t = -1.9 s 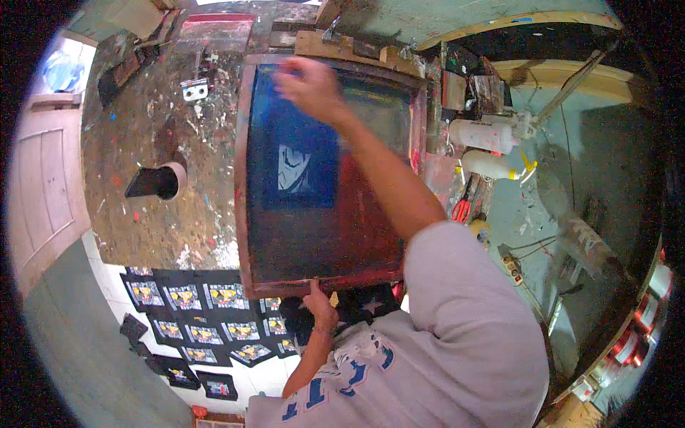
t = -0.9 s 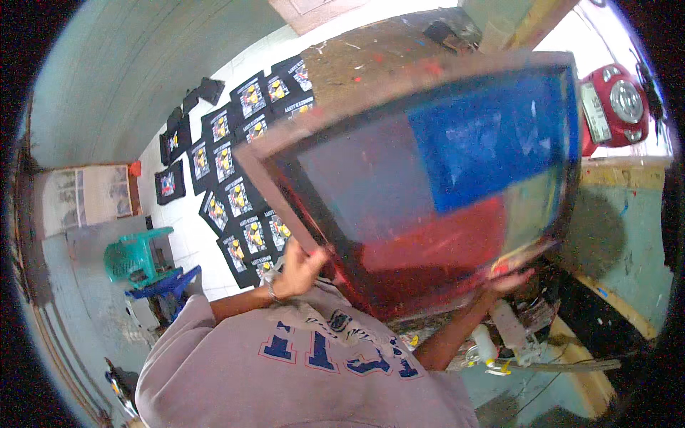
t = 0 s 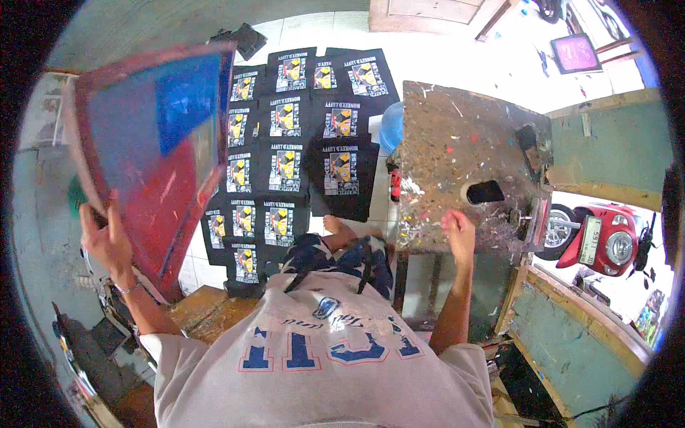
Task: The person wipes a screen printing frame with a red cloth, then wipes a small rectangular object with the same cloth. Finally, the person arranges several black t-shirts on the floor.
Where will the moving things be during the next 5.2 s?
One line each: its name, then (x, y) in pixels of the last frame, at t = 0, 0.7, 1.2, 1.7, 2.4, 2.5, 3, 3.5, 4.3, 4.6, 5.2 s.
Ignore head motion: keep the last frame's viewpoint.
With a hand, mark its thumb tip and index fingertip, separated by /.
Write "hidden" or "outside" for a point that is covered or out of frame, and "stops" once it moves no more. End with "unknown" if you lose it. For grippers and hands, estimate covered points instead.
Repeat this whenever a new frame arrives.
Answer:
wooden screen printing frame: (158, 160) outside outside (460, 8) (461, 12) (459, 11) (480, 16) hidden hidden hidden hidden
black printed t-shirt: (365, 78) (365, 78) (365, 78) (365, 78) (365, 78) (365, 78) (365, 78) (365, 78) (365, 78) (365, 80) (336, 29)
left hand: (104, 199)/(100, 217) outside/(226, 5) outside (460, 8)/(456, 2) (450, 1)/outside (448, 0)/outside (469, 21)/(469, 20) (418, 0)/(407, 10) (388, 79)/(390, 83) (390, 81)/(390, 83) (357, 53)/(358, 57)
right hand: (448, 216)/(445, 211) (417, 62)/(417, 63) outside/(495, 2) (421, 55)/(417, 58) (308, 15)/(302, 16) (323, 21)/(317, 19) (401, 22)/(401, 22) (387, 8)/(396, 14) (367, 49)/(370, 46) (351, 54)/(354, 53) (321, 2)/(321, 0)

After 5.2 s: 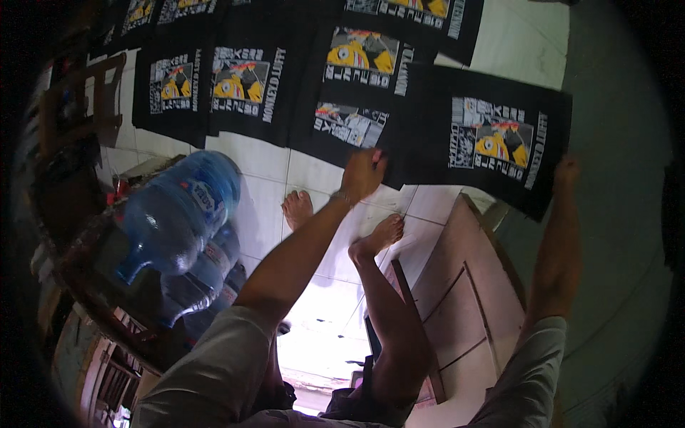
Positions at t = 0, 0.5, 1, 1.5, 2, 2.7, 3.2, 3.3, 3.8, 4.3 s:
black printed t-shirt: (487, 137) (490, 140) (490, 140) (490, 140) (490, 140) hidden hidden hidden hidden (530, 201)
black printed t-shirt: (362, 58) (362, 58) (368, 61) (368, 63) (458, 105) (499, 134) (518, 124) (527, 128) (531, 125) (525, 56)
black printed t-shirt: (349, 126) (349, 126) (349, 126) (349, 126) (349, 126) (349, 126) (349, 126) (349, 126) (352, 116) (282, 79)
left hand: (379, 158)/(373, 157) (344, 118)/(341, 113) (362, 40)/(363, 34) (372, 32)/(371, 29) (371, 48)/(371, 45) (421, 127)/(407, 108) (421, 136)/(415, 121) (422, 157)/(416, 142) (401, 121)/(394, 118) (246, 67)/(253, 68)
right hand: (559, 151)/(560, 152) (412, 73)/(422, 72) (401, 60)/(421, 57) (407, 56)/(424, 60) (519, 129)/(527, 135) (540, 151)/(544, 152) (570, 145)/(583, 138) (577, 146)/(588, 138) (581, 123)/(583, 112) unknown

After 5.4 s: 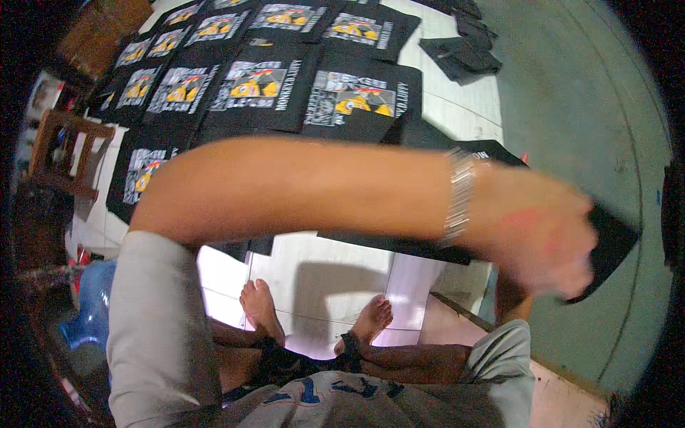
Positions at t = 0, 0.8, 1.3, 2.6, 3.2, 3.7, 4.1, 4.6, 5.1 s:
black printed t-shirt: (471, 155) (476, 172) hidden hidden hidden hidden hidden hidden hidden
black printed t-shirt: (428, 144) (412, 192) (402, 186) (402, 186) hidden hidden hidden hidden hidden
black printed t-shirt: (212, 190) (212, 190) (212, 190) (226, 203) (393, 216) (374, 204) (374, 204) hidden hidden
black printed t-shirt: (139, 171) (139, 171) (139, 171) (139, 171) (156, 193) (179, 188) (299, 217) (432, 226) (420, 223)
black printed t-shirt: hidden hidden hidden hidden (269, 162) (269, 162) (269, 162) (256, 161) (256, 177)
left hand: (537, 284)/(548, 270) (330, 177)/(328, 150) (321, 95)/(318, 74) (209, 202)/(193, 189) (207, 204)/(199, 191) (217, 209)/(215, 214) (335, 243)/(337, 231) (284, 195)/(280, 175) (246, 217)/(246, 207)
right hand: (510, 169)/(496, 163) (471, 241)/(468, 245) (467, 261)/(464, 272) (325, 212)/(332, 204) (486, 215)/(488, 209) (464, 201)/(469, 195) (409, 208)/(409, 197) (499, 214)/(502, 208) (346, 190)/(337, 202)

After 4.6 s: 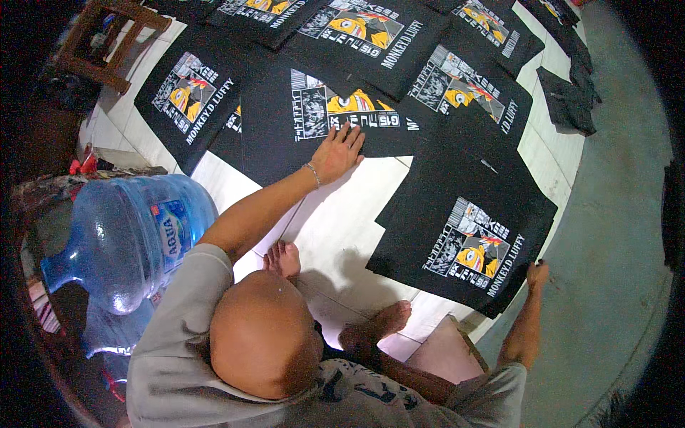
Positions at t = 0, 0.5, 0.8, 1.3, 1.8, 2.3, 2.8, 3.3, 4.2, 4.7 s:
black printed t-shirt: (337, 109) (333, 127) (317, 167) (474, 262) (479, 242) (471, 249) (471, 249) hidden hidden hidden
black printed t-shirt: (231, 123) (231, 123) (231, 123) (231, 123) (231, 123) (273, 114) (338, 169) (486, 245) (489, 248) hidden
black printed t-shirt: (190, 94) (190, 94) (190, 94) (190, 94) (190, 94) (190, 94) (190, 94) (190, 94) (257, 130) (450, 222)
left hand: (356, 158)/(359, 135) (309, 169)/(313, 157) (280, 222)/(290, 208) (338, 238)/(345, 208) (382, 237)/(375, 208) (321, 171)/(307, 152) (397, 246)/(400, 238) (277, 123)/(269, 106) (314, 154)/(307, 162) (298, 148)/(289, 130)
right hand: (533, 262)/(538, 258) (429, 185)/(409, 189) (392, 188)/(390, 183) (516, 267)/(515, 264) (518, 263)/(520, 264) (510, 272)/(514, 272) (422, 205)/(422, 199) (530, 275)/(532, 270) (342, 214)/(349, 190) (508, 262)/(509, 253)

